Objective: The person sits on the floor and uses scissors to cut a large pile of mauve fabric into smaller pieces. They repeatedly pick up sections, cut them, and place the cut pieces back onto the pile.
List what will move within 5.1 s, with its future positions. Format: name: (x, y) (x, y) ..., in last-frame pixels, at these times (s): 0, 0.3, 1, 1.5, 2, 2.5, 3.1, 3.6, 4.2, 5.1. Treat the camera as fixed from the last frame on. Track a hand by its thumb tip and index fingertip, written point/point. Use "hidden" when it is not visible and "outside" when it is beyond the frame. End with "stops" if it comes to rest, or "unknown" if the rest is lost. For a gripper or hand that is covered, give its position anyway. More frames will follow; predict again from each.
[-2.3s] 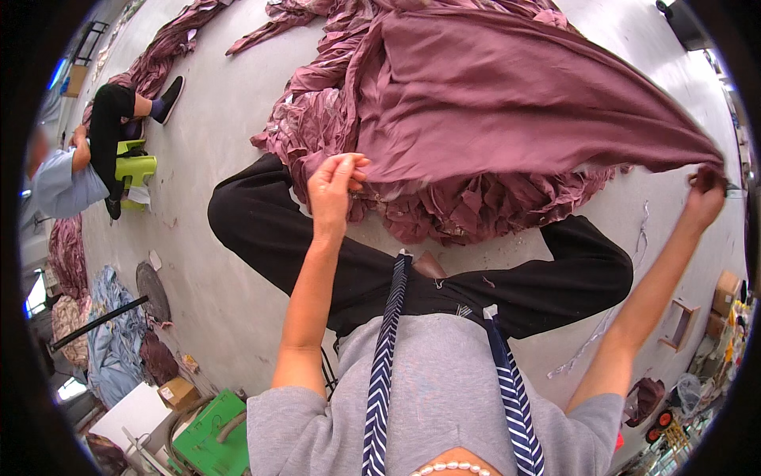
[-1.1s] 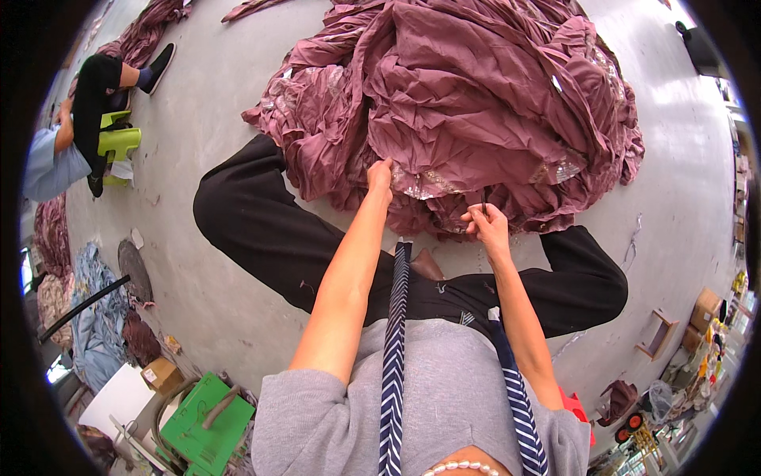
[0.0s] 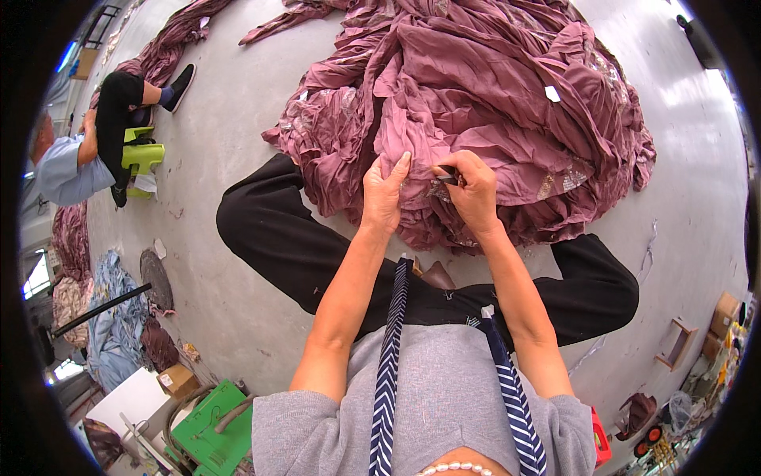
mauve fabric: (449, 125) (448, 125) (446, 122) (446, 120) (452, 117) (450, 116) (450, 115) (448, 113) (485, 116) (486, 140)
small thread scissors: (451, 178) (456, 170) (442, 168) (456, 178) (485, 170) (485, 164) (457, 164) (453, 172) (615, 107) (457, 216)
left hand: (406, 156)/(406, 148) (408, 155)/(410, 147) (408, 155)/(407, 144) (429, 158)/(430, 156) (420, 152)/(421, 150) (418, 154)/(419, 156) (418, 154)/(417, 156) (421, 155)/(424, 157) (384, 177)/(381, 176) (433, 185)/(429, 189)
right hand: (435, 170)/(441, 164) (440, 165)/(442, 172) (442, 174)/(449, 159) (456, 178)/(452, 158) (462, 174)/(479, 158) (465, 156)/(471, 152) (455, 169)/(467, 163) (455, 177)/(453, 153) (612, 110)/(612, 101) (449, 221)/(454, 208)

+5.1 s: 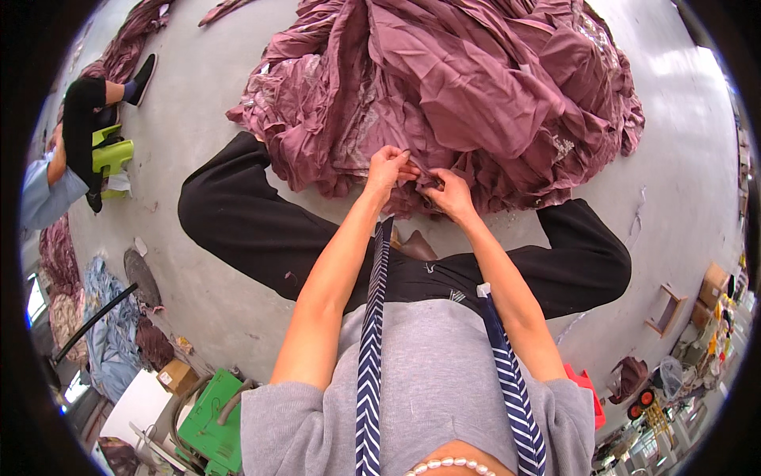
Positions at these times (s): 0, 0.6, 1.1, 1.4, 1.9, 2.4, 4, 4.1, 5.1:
mauve fabric: (464, 101) (444, 93) (447, 92) (447, 93) (449, 84) (451, 87) (433, 90) (434, 89) (400, 64)
small thread scissors: (435, 182) (455, 169) (469, 174) (476, 157) (497, 107) (532, 142) hidden hidden hidden
left hand: (407, 151)/(403, 155) (428, 168)/(421, 146) (412, 155)/(398, 155) (401, 151)/(406, 149) (399, 147)/(400, 144) (472, 158)/(466, 141) (312, 75)/(319, 75) (312, 72)/(319, 72) (311, 82)/(290, 72)
right hand: (427, 188)/(431, 173) (440, 173)/(440, 170) (446, 171)/(454, 168) (456, 156)/(460, 155) (477, 112)/(477, 112) (529, 148)/(534, 137) (450, 135)/(449, 123) (446, 134)/(447, 126) (433, 136)/(435, 136)

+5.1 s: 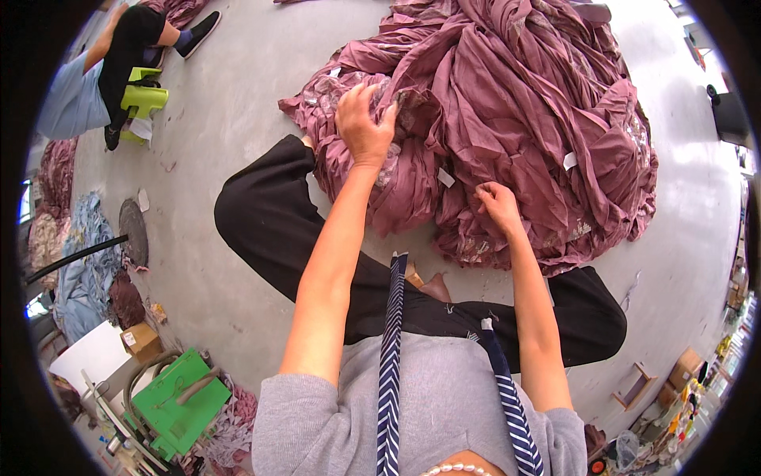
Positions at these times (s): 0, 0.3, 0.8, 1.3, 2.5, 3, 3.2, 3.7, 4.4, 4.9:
mauve fabric: (476, 119) (481, 105) (468, 80) (473, 86) (466, 93) (468, 94) (467, 95) (466, 99) (467, 100) (460, 107)
small thread scissors: hidden (471, 159) (434, 106) (454, 113) (431, 125) (443, 122) (451, 117) (436, 133) (439, 139) (443, 159)
left hand: (388, 106)/(373, 89) (412, 92)/(401, 90) (406, 117)/(408, 111) (408, 128)/(409, 122) (400, 133)/(397, 129) (410, 143)/(409, 132) (419, 150)/(418, 138) (412, 142)/(410, 134) (416, 145)/(416, 135) (422, 171)/(425, 170)
right hand: (477, 190)/(477, 190) (465, 155)/(466, 158) (425, 115)/(431, 96) (437, 109)/(437, 115) (424, 128)/(426, 120) (431, 124)/(430, 131) (438, 112)/(436, 123) (437, 138)/(446, 135) (424, 139)/(435, 137) (436, 161)/(440, 159)

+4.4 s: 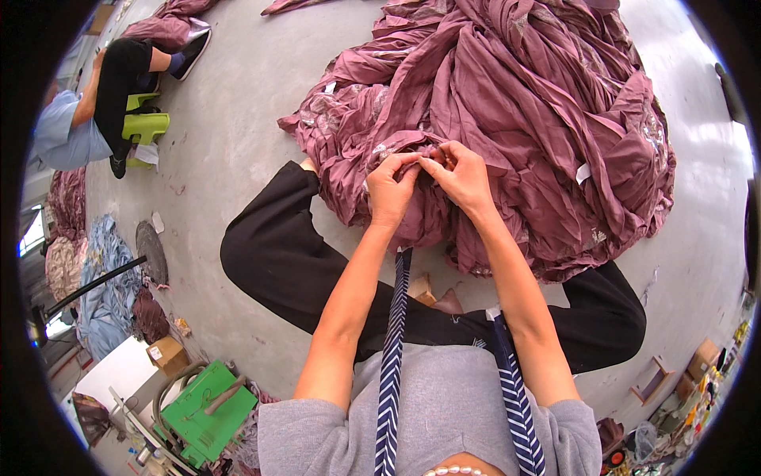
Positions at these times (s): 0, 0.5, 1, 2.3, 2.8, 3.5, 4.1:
mauve fabric: (470, 113) (462, 121) (459, 132) (464, 163) (463, 150) (482, 183) (498, 176)
small thread scissors: (442, 158) (449, 176) (469, 171) (555, 233) (547, 232) (549, 225) (555, 205)
left hand: (418, 167)/(418, 156) (427, 194)/(428, 194) (425, 212)/(428, 211) (390, 174)/(359, 167) (524, 219)/(506, 176) (443, 216)/(423, 212) (495, 275)/(474, 230)
right hand: (426, 161)/(438, 155) (441, 179)/(445, 175) (457, 175)/(455, 178) (559, 216)/(556, 220) (554, 214)/(543, 212) (536, 219)/(524, 209) (560, 188)/(552, 173)

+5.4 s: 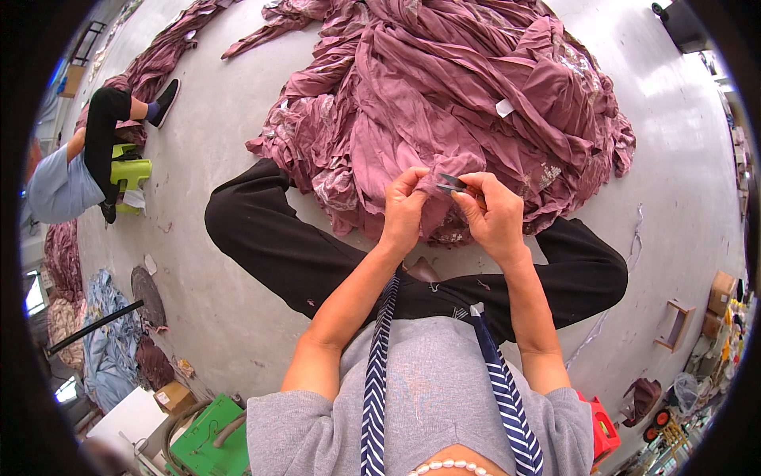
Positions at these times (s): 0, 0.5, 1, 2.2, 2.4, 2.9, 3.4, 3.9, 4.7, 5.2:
mauve fabric: (434, 131) (432, 132) (432, 132) (461, 132) (462, 127) (416, 108) (494, 105) (455, 119) (434, 118) (414, 111)
small thread scissors: (454, 184) (476, 200) (448, 273) (639, 178) (630, 165) (645, 129) (654, 103) (553, 181) (462, 182) (391, 153)
left hand: (431, 183)/(437, 177) (432, 185)/(438, 179) (419, 175)/(420, 168) (370, 179)/(370, 173) (366, 164)/(368, 162) (488, 126)/(496, 112) (346, 171)/(340, 165) (392, 164)/(361, 158) (382, 153)/(379, 157) (363, 152)/(365, 154)
right hand: (456, 193)/(466, 181) (454, 209)/(467, 184) (446, 275)/(443, 255) (620, 177)/(611, 160) (619, 159)/(610, 159) (480, 135)/(474, 124) (642, 96)/(640, 97) (546, 178)/(543, 175) (452, 178)/(451, 174) (387, 159)/(399, 151)

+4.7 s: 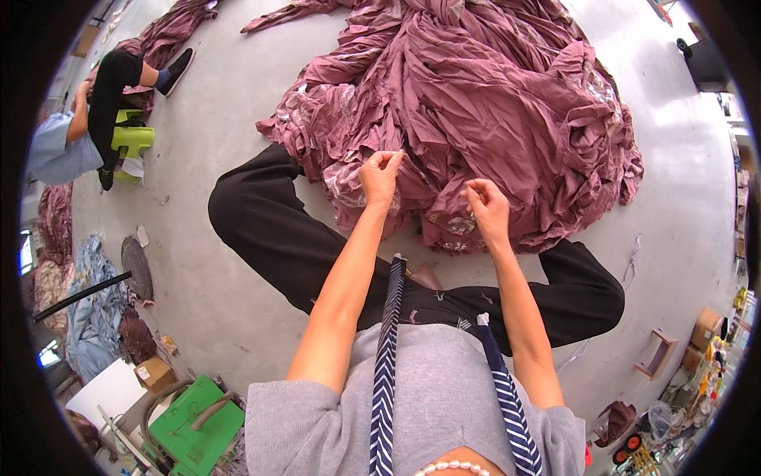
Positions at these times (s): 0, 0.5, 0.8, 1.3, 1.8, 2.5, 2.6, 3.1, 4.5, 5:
mauve fabric: (458, 125) (439, 116) (433, 106) (441, 118) (436, 114) (440, 115) (437, 115) (435, 121) (471, 98) (486, 116)
small thread scissors: (478, 194) (412, 155) (413, 136) (444, 158) (427, 161) (442, 160) (427, 161) (542, 142) (526, 230) (502, 235)
left hand: (400, 153)/(397, 156) (381, 150)/(383, 152) (373, 149)/(377, 153) (427, 187)/(413, 170) (405, 172)/(402, 160) (381, 183)/(381, 171) (381, 180)/(380, 169) (365, 181)/(355, 167) (557, 191)/(567, 179) (446, 186)/(449, 178)
right hand: (470, 189)/(469, 185) (407, 161)/(419, 154) (414, 142)/(428, 136) (433, 162)/(443, 156) (414, 160)/(417, 166) (429, 162)/(436, 156) (417, 169)/(424, 150) (525, 138)/(527, 135) (525, 213)/(520, 211) (505, 217)/(502, 220)

